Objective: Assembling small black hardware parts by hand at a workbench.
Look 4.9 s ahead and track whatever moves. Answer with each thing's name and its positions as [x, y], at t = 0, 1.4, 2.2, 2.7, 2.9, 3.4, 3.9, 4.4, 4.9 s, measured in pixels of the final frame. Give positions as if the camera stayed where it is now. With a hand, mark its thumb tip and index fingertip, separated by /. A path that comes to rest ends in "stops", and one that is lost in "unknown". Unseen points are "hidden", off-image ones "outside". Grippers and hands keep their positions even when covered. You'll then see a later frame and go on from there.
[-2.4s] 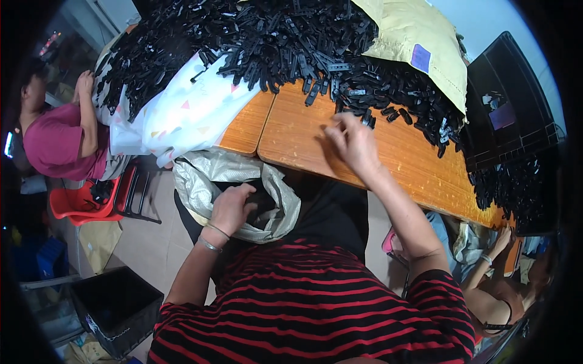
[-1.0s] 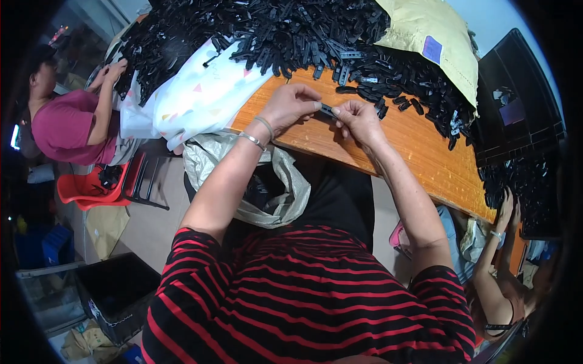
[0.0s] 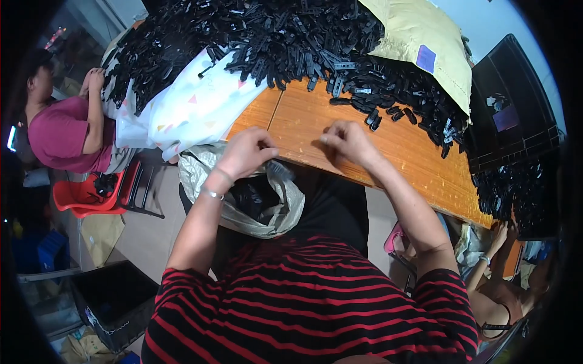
long black plastic clip: hidden [323, 112] [326, 123] hidden hidden hidden hidden hidden hidden
long black plastic clip: [312, 82] [312, 82] [312, 82] [312, 82] [312, 82] [320, 91] [328, 100] [330, 124] [330, 123]
short black oval part: hidden hidden hidden [369, 121] [366, 118] [336, 124] [327, 128] stops
left hand: [278, 145]/[273, 143] [319, 109]/[319, 102] [321, 116]/[312, 115] [254, 159]/[252, 155] [272, 139]/[270, 135] [314, 89]/[314, 82] [327, 104]/[325, 96] [324, 115]/[321, 113] [321, 118]/[313, 116]
right hand: [321, 134]/[331, 140] [333, 113]/[335, 116] [330, 122]/[337, 129] [376, 124]/[377, 118] [375, 121]/[373, 110] [340, 129]/[346, 122] [341, 103]/[336, 109] [336, 119]/[341, 126] [334, 120]/[342, 126]

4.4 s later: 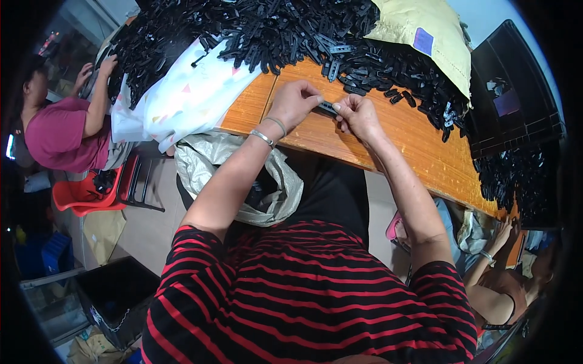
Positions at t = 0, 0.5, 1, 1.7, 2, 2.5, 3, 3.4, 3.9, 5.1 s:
long black plastic clip: [333, 70] [333, 70] [333, 70] [332, 72] [318, 71] [325, 87] [324, 113] [324, 111] hidden hidden
short black oval part: hidden hidden [354, 90] [328, 113] [317, 114] [320, 116] [320, 116] [322, 116] hidden hidden
long black plastic clip: hidden hidden hidden hidden hidden [333, 74] [333, 74] [333, 74] [333, 74] [329, 93]
left hand: [321, 99]/[317, 97] [318, 102]/[310, 100] [292, 106]/[288, 102] [326, 78]/[319, 73] [308, 87]/[301, 85] [320, 88]/[322, 78] [317, 104]/[314, 103] [318, 104]/[311, 103] [276, 126]/[271, 123] [329, 97]/[325, 103]
right hand: [333, 103]/[338, 110] [331, 104]/[339, 110] [356, 95]/[360, 89] [332, 116]/[334, 112] [324, 112]/[330, 114] [337, 93]/[334, 99] [330, 111]/[336, 117] [330, 109]/[337, 116] [346, 96]/[353, 94] [339, 98]/[337, 100]

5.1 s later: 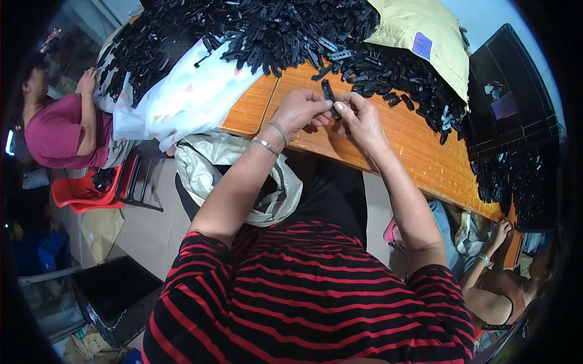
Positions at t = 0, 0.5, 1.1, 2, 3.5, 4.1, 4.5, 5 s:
long black plastic clip: [329, 96] [337, 110] [331, 111] hidden hidden hidden hidden hidden
long black plastic clip: [322, 73] [322, 73] [322, 73] [323, 69] [321, 117] hidden hidden hidden
short black oval part: hidden hidden hidden [346, 100] [320, 120] hidden hidden hidden
bunch of black plastic clips: hidden hidden hidden hidden hidden [249, 54] [275, 64] [299, 77]
left hand: [329, 100]/[325, 106] [332, 98]/[328, 97] [323, 104]/[315, 102] [323, 79]/[314, 74] [313, 112]/[303, 110] [249, 62]/[244, 48] [274, 57]/[260, 46] [304, 88]/[288, 63]
right hand: [339, 102]/[337, 103] [343, 108]/[346, 114] [335, 113]/[344, 116] [343, 106]/[355, 98] [324, 118]/[335, 124] [352, 88]/[357, 73] [348, 91]/[348, 75] [352, 96]/[354, 88]

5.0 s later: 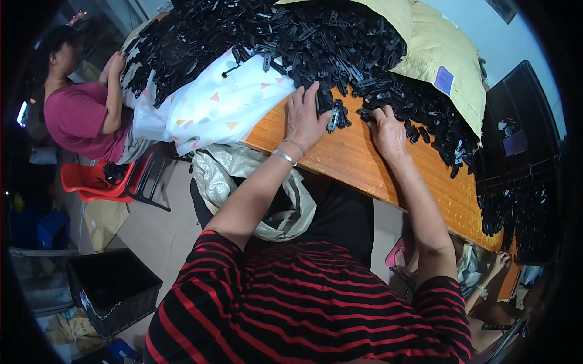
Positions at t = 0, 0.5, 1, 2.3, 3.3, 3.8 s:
long black plastic clip: hidden [308, 120] [311, 125] [350, 140] hidden hidden
short black oval part: [367, 116] [358, 135] [348, 146] [350, 145] hidden hidden
long black plastic clip: [333, 119] [337, 116] [337, 116] [337, 116] [341, 112] [352, 120]
short black oval part: hidden hidden hidden hidden [361, 128] [350, 148]
left hand: [327, 111]/[315, 84] [308, 127]/[306, 113] [312, 129]/[311, 122] [342, 134]/[336, 132] [340, 122]/[330, 117] [347, 132]/[342, 132]
right hand: [372, 123]/[375, 116] [362, 137]/[368, 134] [355, 141]/[356, 136] [357, 139]/[367, 146] [366, 133]/[372, 127] [359, 141]/[361, 130]

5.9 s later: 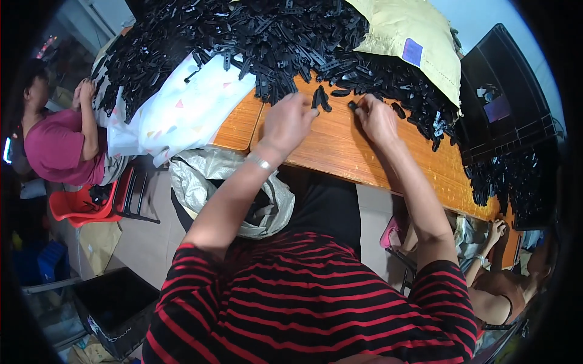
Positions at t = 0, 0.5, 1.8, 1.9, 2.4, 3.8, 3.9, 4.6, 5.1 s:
long black plastic clip: [316, 98] [319, 106] [324, 144] [290, 168] hidden hidden hidden hidden hidden
short black oval part: [353, 106] [331, 135] [323, 148] [289, 171] hidden hidden hidden hidden hidden
long black plastic clip: [324, 99] [324, 99] [324, 99] [324, 99] [331, 94] [319, 125] stops
short black oval part: hidden hidden hidden hidden [339, 95] [296, 158] hidden hidden hidden
left hand: [309, 113]/[300, 108] [312, 111]/[306, 106] [316, 137]/[309, 134] [279, 158]/[271, 154] [335, 102]/[323, 99] [311, 121]/[305, 119] [311, 126]/[304, 116] [266, 122]/[265, 117] [276, 103]/[271, 98]
right hand: [359, 111]/[363, 106] [340, 117]/[340, 114] [330, 139]/[337, 144] [323, 151]/[327, 155] [347, 99]/[346, 94] [327, 120]/[331, 127] [331, 120]/[333, 127] [340, 122]/[339, 129] [347, 120]/[352, 121]

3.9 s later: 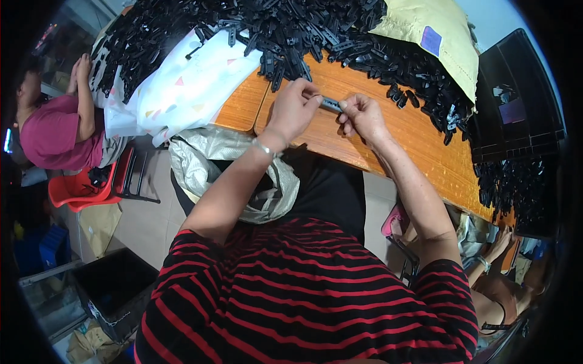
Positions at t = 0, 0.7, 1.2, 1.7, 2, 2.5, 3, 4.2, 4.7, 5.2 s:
long black plastic clip: hidden hidden [281, 74] [286, 74] [287, 73] [288, 84] [316, 99] [320, 114] hidden hidden
short black oval part: hidden hidden hidden [385, 93] [358, 86] [329, 121] hidden [319, 118] hidden hidden
short black oval part: hidden hidden hidden hidden hidden [362, 80] [362, 80] [362, 80] [362, 81] [343, 97]
left hand: [319, 106]/[313, 96] [271, 100]/[271, 95] [283, 81]/[277, 75] [280, 79]/[276, 75] [282, 80]/[279, 75] [281, 90]/[277, 82] [321, 112]/[312, 95] [308, 108]/[298, 105] [315, 108]/[311, 100] [331, 107]/[327, 99]
right hand: [341, 101]/[343, 109] [350, 104]/[349, 112] [357, 102]/[362, 104] [389, 99]/[392, 89] [364, 91]/[370, 87] [340, 121]/[346, 117] [329, 113]/[328, 99] [328, 112]/[338, 121] [366, 83]/[369, 78] [350, 92]/[352, 91]

